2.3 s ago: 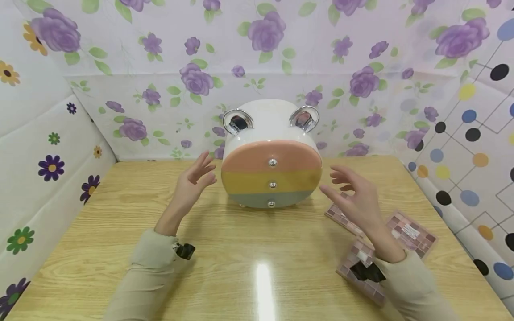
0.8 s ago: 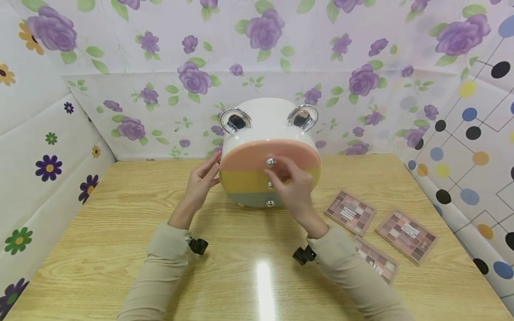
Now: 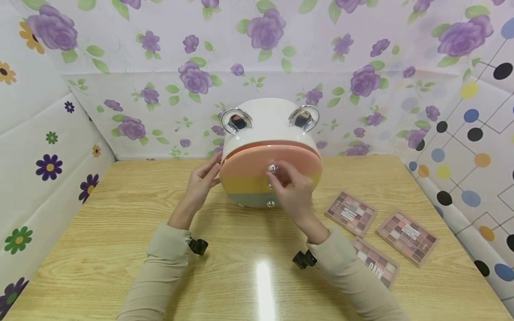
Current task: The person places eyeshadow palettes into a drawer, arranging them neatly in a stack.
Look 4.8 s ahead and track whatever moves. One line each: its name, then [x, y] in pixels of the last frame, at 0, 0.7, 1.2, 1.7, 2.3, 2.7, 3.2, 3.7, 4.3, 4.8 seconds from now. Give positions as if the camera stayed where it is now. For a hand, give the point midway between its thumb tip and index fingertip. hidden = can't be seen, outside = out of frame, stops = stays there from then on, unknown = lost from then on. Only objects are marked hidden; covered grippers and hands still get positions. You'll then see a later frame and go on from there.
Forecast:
peach drawer with silver knob: [271, 160] [272, 168] [273, 174] [275, 180] [276, 186] [276, 189] stops
right hand: [266, 168] [269, 182] [271, 190] [273, 200] [276, 209] [277, 216] [274, 227] [276, 228] [282, 229] [318, 229]

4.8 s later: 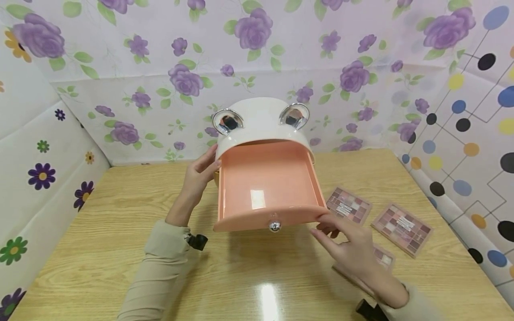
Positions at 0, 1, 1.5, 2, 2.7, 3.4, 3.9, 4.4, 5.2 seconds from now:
pink eyeshadow palette: [348, 208] [348, 208] [346, 209] [346, 209] [348, 208] [351, 207] [355, 206] [361, 198] [366, 177]
right hand: [311, 225] [336, 207] [346, 207] [347, 208] [352, 204] [361, 194] [365, 188] [375, 176] [383, 154]

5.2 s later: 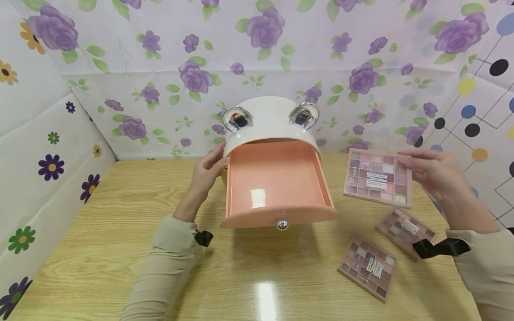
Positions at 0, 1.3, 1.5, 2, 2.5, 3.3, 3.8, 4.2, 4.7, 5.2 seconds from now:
pink eyeshadow palette: [378, 177] [323, 173] [315, 172] [291, 178] [277, 184] [259, 191] stops
right hand: [392, 156] [333, 148] [324, 148] [301, 155] [287, 161] [274, 174] [276, 177] [295, 174] [325, 181] [355, 194]

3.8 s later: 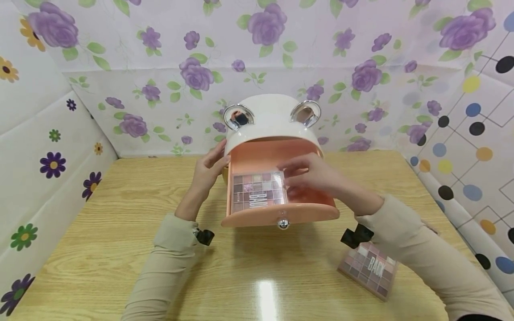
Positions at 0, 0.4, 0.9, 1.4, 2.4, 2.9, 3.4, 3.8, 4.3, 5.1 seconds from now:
pink eyeshadow palette: [405, 234] [405, 234] [405, 234] [405, 234] [405, 234] [408, 231] [407, 230] [410, 225] [414, 221] [416, 201]
right hand: [278, 175] [296, 173] [327, 180] [357, 193] [391, 216] [405, 227] [407, 231] [412, 224] [425, 214] [429, 194]

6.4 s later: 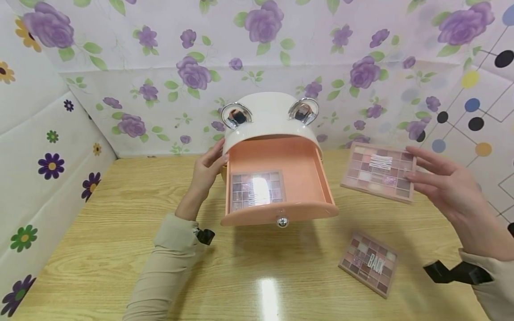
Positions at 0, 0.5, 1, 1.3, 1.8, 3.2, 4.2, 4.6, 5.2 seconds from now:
pink eyeshadow palette: [379, 173] [350, 165] [328, 164] [315, 167] [293, 173] [261, 185] stops
right hand: [398, 161] [368, 153] [345, 152] [330, 153] [307, 158] [276, 172] [300, 175] [324, 180] [348, 202]

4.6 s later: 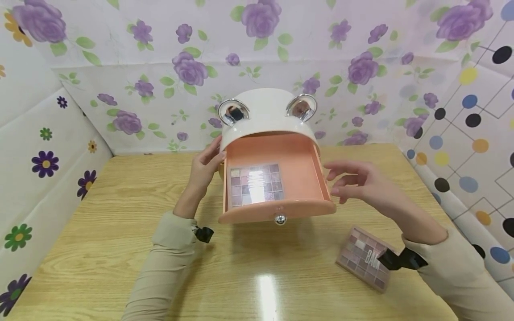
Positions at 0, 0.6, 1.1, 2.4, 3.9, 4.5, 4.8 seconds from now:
right hand: [322, 177] [345, 199] [358, 221] [375, 244] [363, 247] [368, 248] [368, 244]

